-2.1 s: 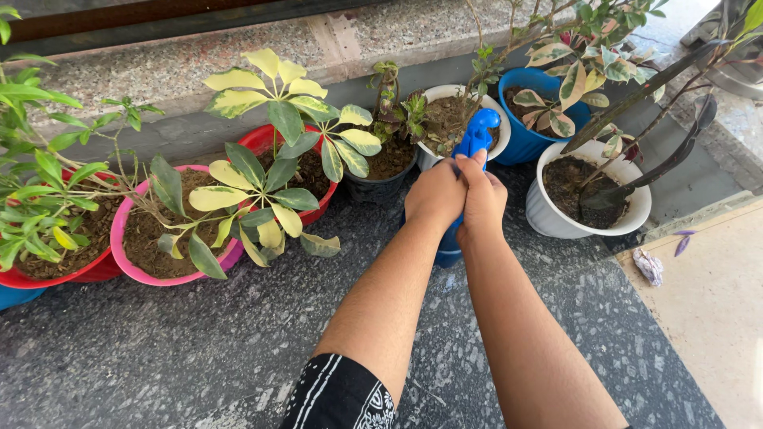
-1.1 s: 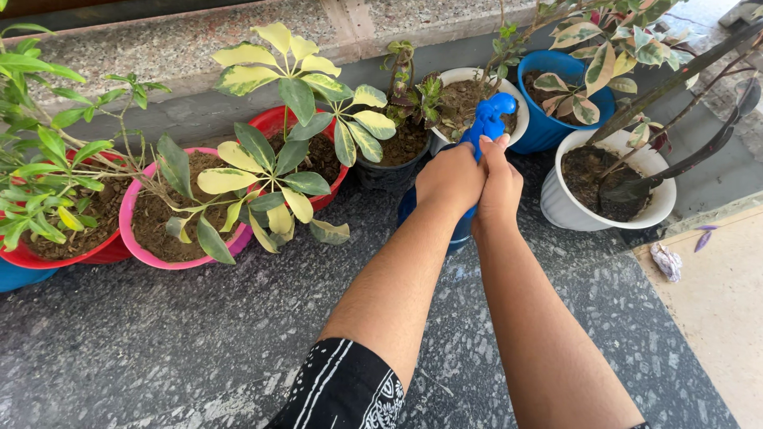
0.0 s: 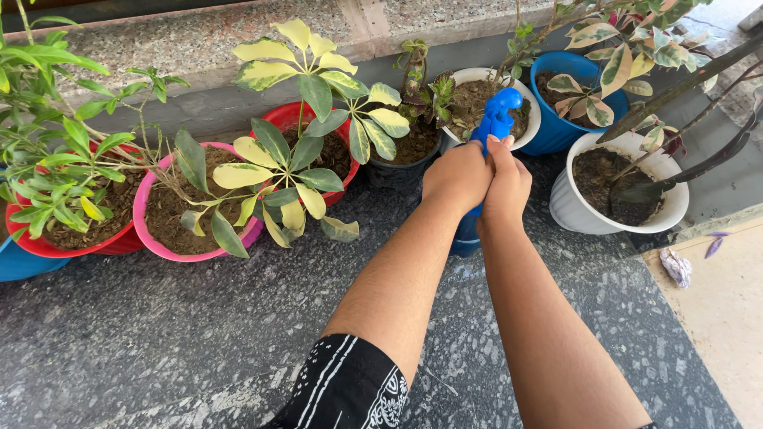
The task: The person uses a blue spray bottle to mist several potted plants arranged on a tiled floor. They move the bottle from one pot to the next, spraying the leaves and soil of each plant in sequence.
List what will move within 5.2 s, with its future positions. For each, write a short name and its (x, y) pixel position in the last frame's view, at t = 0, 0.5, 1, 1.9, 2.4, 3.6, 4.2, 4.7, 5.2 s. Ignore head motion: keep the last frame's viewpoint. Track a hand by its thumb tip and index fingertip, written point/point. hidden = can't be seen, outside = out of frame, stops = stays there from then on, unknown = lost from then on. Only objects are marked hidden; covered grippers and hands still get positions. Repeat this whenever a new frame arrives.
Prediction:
right hand: (493, 140)/(486, 157) (495, 140)/(486, 158) (493, 146)/(486, 158) (495, 143)/(485, 154) (504, 134)/(486, 149) (495, 142)/(484, 162) (506, 139)/(493, 163) (510, 136)/(493, 161) (501, 143)/(489, 162)

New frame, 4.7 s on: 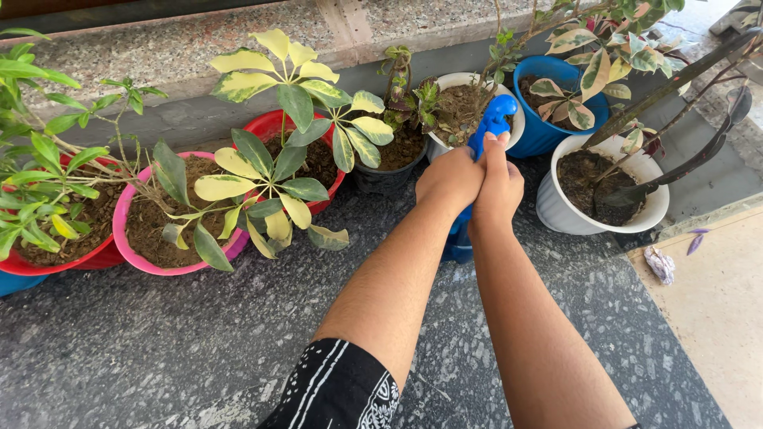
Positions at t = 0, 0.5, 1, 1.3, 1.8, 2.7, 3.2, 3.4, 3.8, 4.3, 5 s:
blue spray bottle: (465, 198) (461, 201) (459, 200) (459, 204) (459, 204) (469, 194) (461, 195) (459, 199) (458, 207) (455, 210) (445, 199)
left hand: (497, 147)/(473, 169) (482, 157)/(470, 169) (489, 148)/(468, 170) (482, 157)/(466, 168) (490, 151)/(470, 171) (488, 132)/(473, 146) (498, 119)/(480, 150) (497, 125)/(478, 152) (498, 135)/(474, 164) (491, 141)/(475, 165) (481, 137)/(464, 160)
right hand: (492, 138)/(477, 163) (484, 145)/(473, 164) (486, 140)/(476, 164) (481, 146)/(473, 163) (487, 144)/(474, 160) (491, 123)/(474, 142) (470, 130)/(469, 141) (470, 133)/(471, 143) (474, 141)/(474, 146) (468, 144)/(467, 150) (482, 128)/(461, 155)

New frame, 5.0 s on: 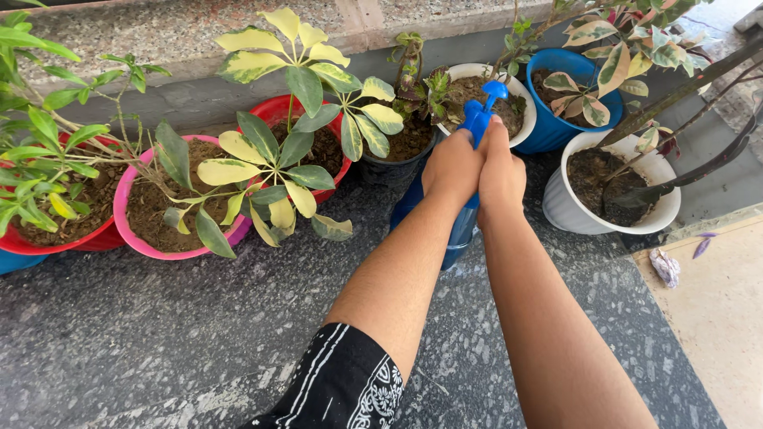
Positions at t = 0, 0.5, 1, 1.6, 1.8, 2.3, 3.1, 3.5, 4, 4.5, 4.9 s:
blue spray bottle: (454, 195) (451, 203) (465, 201) (464, 206) (457, 217) (377, 220) (351, 219) (362, 222) (358, 214) (358, 226) (358, 219)
left hand: (495, 133)/(475, 157) (488, 139)/(467, 166) (491, 152)/(476, 163) (501, 151)/(480, 169) (489, 159)/(470, 172) (410, 169)/(404, 202) (382, 152)/(377, 181) (380, 154)/(379, 174) (385, 146)/(378, 176) stops
right hand: (497, 124)/(473, 151) (482, 127)/(466, 155) (486, 140)/(476, 149) (499, 138)/(485, 147) (488, 148)/(477, 160) (401, 162)/(396, 184) (369, 155)/(370, 168) (363, 152)/(372, 167) (365, 142)/(371, 165) (375, 152)/(375, 169) (374, 153)/(373, 164)

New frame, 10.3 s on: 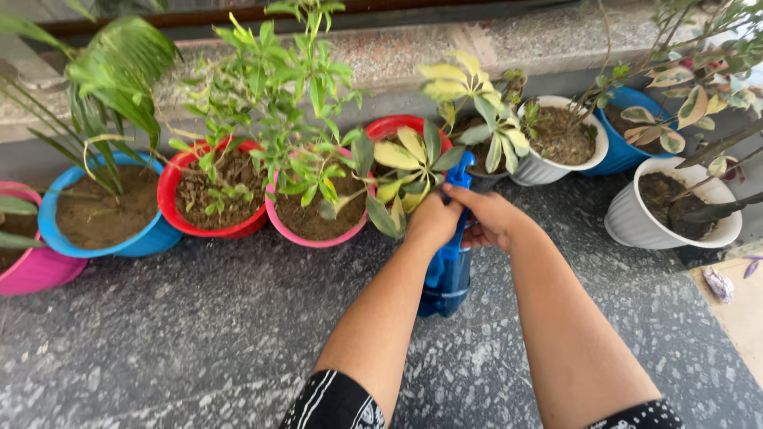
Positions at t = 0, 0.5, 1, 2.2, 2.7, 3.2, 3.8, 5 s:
blue spray bottle: (447, 248) (447, 242) (448, 242) (367, 270) (373, 272) stops
left hand: (462, 193)/(453, 196) (470, 181)/(457, 187) (469, 183)/(458, 191) (403, 206)/(387, 229) (414, 212)/(397, 235) (400, 212)/(386, 233) (403, 221)/(389, 228) (405, 207)/(386, 226)
right hand: (449, 187)/(448, 209) (462, 170)/(457, 201) (465, 170)/(458, 205) (403, 202)/(393, 223) (416, 205)/(405, 209) (404, 204)/(393, 217) (406, 209)/(400, 225) (405, 198)/(396, 215)

